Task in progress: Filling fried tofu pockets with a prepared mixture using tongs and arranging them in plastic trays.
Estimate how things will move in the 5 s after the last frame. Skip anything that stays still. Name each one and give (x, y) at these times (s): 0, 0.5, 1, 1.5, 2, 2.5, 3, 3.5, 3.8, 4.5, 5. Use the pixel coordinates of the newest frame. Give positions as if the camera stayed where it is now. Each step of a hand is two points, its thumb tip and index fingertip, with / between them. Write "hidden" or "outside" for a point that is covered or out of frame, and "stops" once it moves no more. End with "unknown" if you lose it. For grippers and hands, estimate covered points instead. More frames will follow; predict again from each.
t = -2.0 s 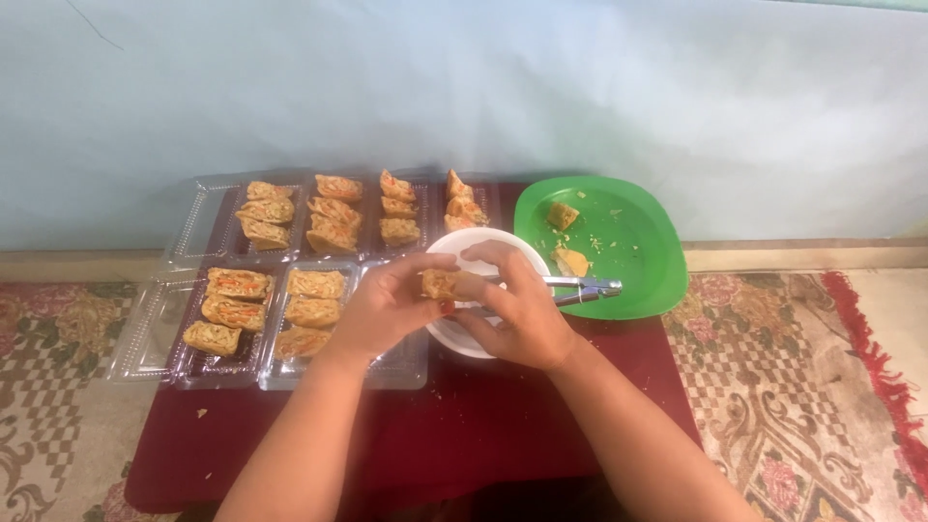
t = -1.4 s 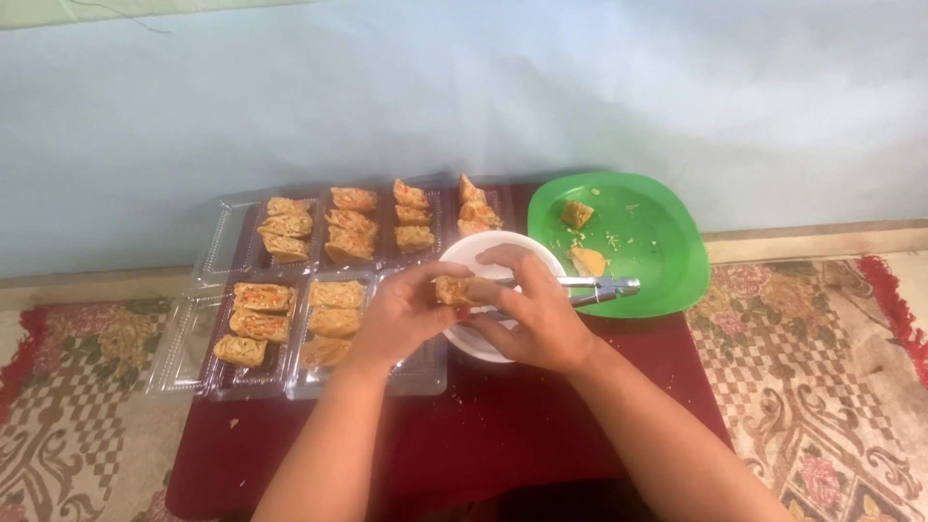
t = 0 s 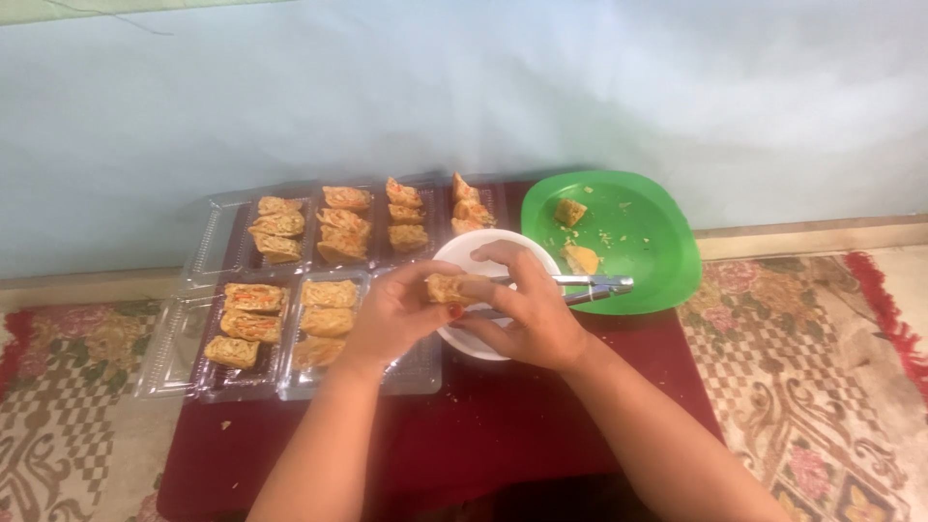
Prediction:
left hand: (462, 314)/(459, 268) (466, 313)/(460, 269) (461, 309)/(457, 266) (449, 292)/(456, 262) (449, 294)/(455, 270) (458, 304)/(455, 275) (456, 306)/(456, 269) stops
right hand: (458, 315)/(456, 287) (466, 308)/(476, 289) (472, 294)/(470, 280) (471, 298)/(463, 271) (467, 307)/(455, 277) (463, 314)/(451, 284) (465, 307)/(461, 281) (466, 304)/(472, 287) (464, 303)/(462, 292) (466, 305)/(456, 287) (468, 304)/(454, 285)

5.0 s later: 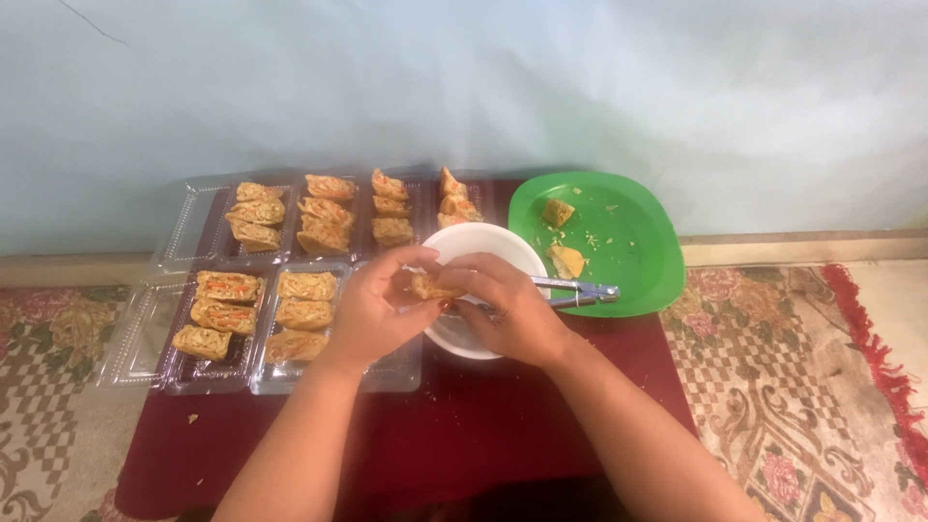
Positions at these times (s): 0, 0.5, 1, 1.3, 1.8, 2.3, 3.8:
right hand: (450, 301)/(436, 281) (451, 299)/(434, 283) (453, 298)/(441, 282) (454, 296)/(435, 283) (451, 301)/(455, 283) (452, 301)/(466, 275) (447, 298)/(453, 277)

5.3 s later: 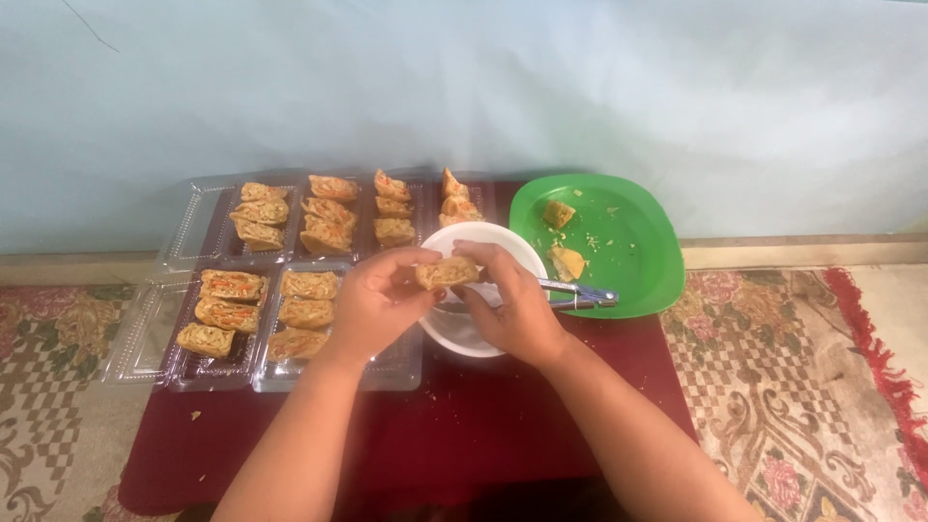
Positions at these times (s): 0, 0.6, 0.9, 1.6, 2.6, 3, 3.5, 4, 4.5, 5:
oblong fried tofu pocket: (447, 273) (443, 271) (452, 274) (454, 278) (454, 289) (452, 286) (453, 287) (460, 293) (458, 285) (454, 288)
left hand: (437, 298)/(435, 260) (437, 289)/(436, 260) (436, 289)/(444, 259) (448, 294)/(449, 262) (455, 305)/(450, 278) (455, 304)/(448, 277) (458, 304)/(453, 274) (459, 311)/(459, 279) (454, 304)/(453, 273) (454, 297)/(454, 278)
right hand: (459, 286)/(456, 254) (461, 279)/(456, 265) (454, 285)/(448, 260) (475, 276)/(456, 252) (475, 275)/(463, 266) (480, 276)/(460, 261) (470, 287)/(455, 260) stops

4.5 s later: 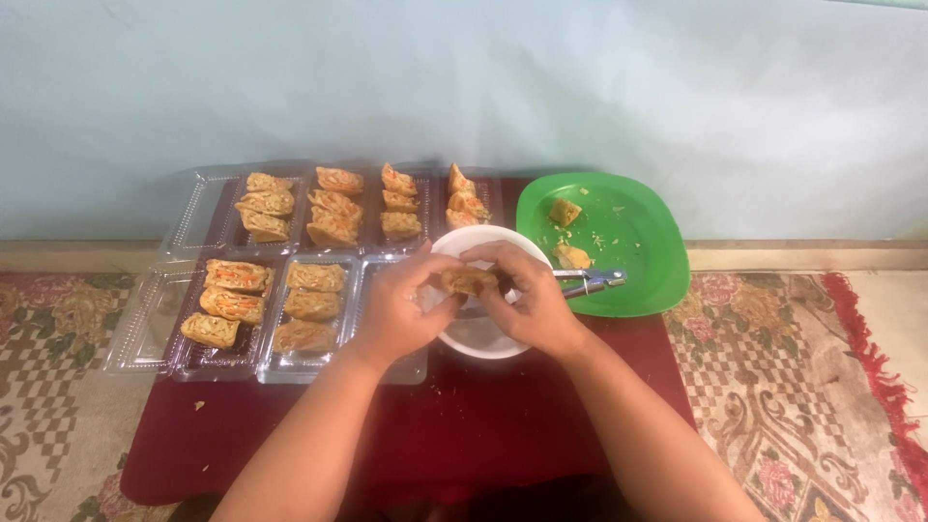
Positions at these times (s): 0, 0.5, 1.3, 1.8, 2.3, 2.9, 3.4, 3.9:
oblong fried tofu pocket: (468, 280) (464, 282) (461, 277) (461, 267) (451, 271) (450, 269) (449, 269) (449, 258)
left hand: (463, 298)/(463, 268) (464, 291)/(465, 272) (438, 285)/(458, 267) (452, 285)/(449, 245) (450, 288)/(451, 249) (451, 287)/(454, 251) (449, 291)/(455, 250) (440, 276)/(442, 232)
right hand: (476, 282)/(461, 251) (480, 288)/(458, 257) (489, 274)/(464, 256) (491, 281)/(468, 246) (472, 281)/(461, 264) (473, 281)/(462, 267) (470, 288)/(453, 271) (470, 282)/(457, 260)

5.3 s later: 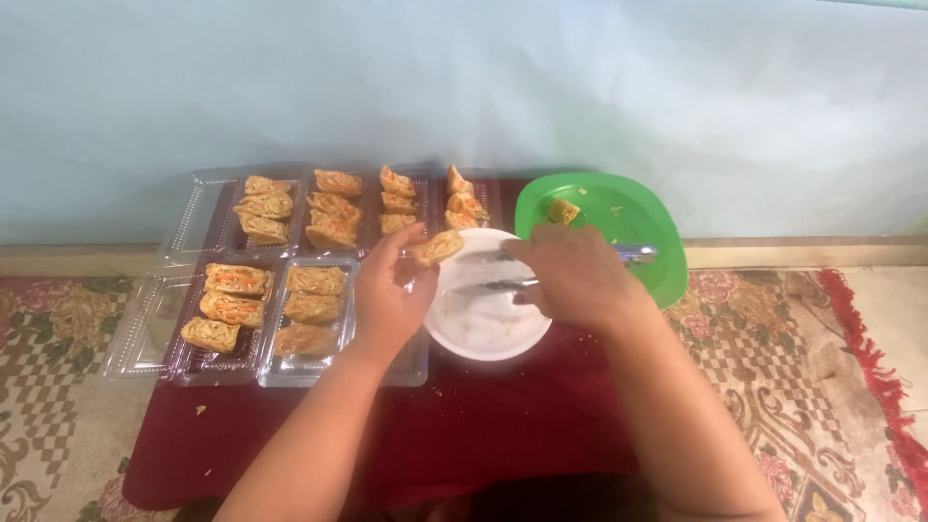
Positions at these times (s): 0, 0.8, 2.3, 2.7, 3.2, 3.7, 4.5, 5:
oblong fried tofu pocket: (436, 248) (440, 251) (451, 257) stops
metal tongs with blue grips: (551, 267) (573, 227) (596, 227) (628, 219) (685, 259) (657, 232) (679, 242) (670, 246)
left hand: (431, 268)/(420, 226) (439, 275)/(425, 232) (445, 283)/(435, 240) stops
right hand: (521, 301)/(510, 261) (535, 253)/(524, 237) (560, 252)/(537, 231) (609, 240)/(561, 197) (646, 258)/(655, 237) (629, 231)/(635, 208) (652, 243)/(643, 220) (646, 251)/(636, 222)

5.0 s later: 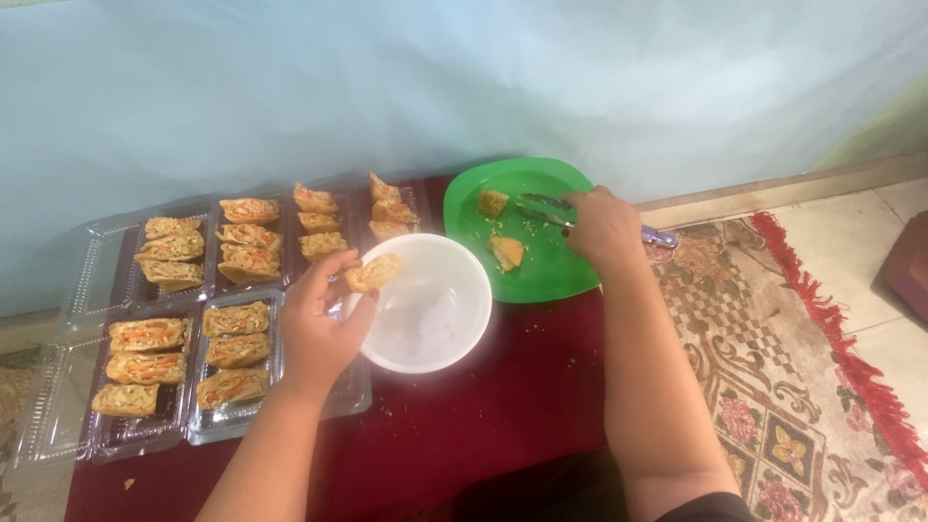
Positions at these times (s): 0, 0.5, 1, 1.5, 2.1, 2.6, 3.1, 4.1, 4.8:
metal tongs with blue grips: (593, 222) (593, 207) (475, 263) (479, 267) (586, 232) (591, 219) (587, 261) (601, 234) (565, 236)
small browned tofu piece: (492, 203) (492, 203) (492, 203) (492, 203) (492, 203) (541, 183) stops
small pale tofu piece: (506, 252) (506, 252) (506, 252) (506, 252) (506, 252) (506, 252) (505, 244) (502, 193) (502, 193)
left hand: (374, 295)/(356, 258) (376, 296)/(355, 259) (389, 305)/(368, 263) (387, 302)/(376, 272) stops
right hand: (576, 229)/(563, 201) (574, 209)/(561, 183) (467, 279)/(444, 249) (465, 291)/(439, 251) (565, 236)/(549, 211) (566, 219)/(559, 193) (570, 275)/(555, 238) (582, 239)/(577, 223) (545, 244)/(531, 232)

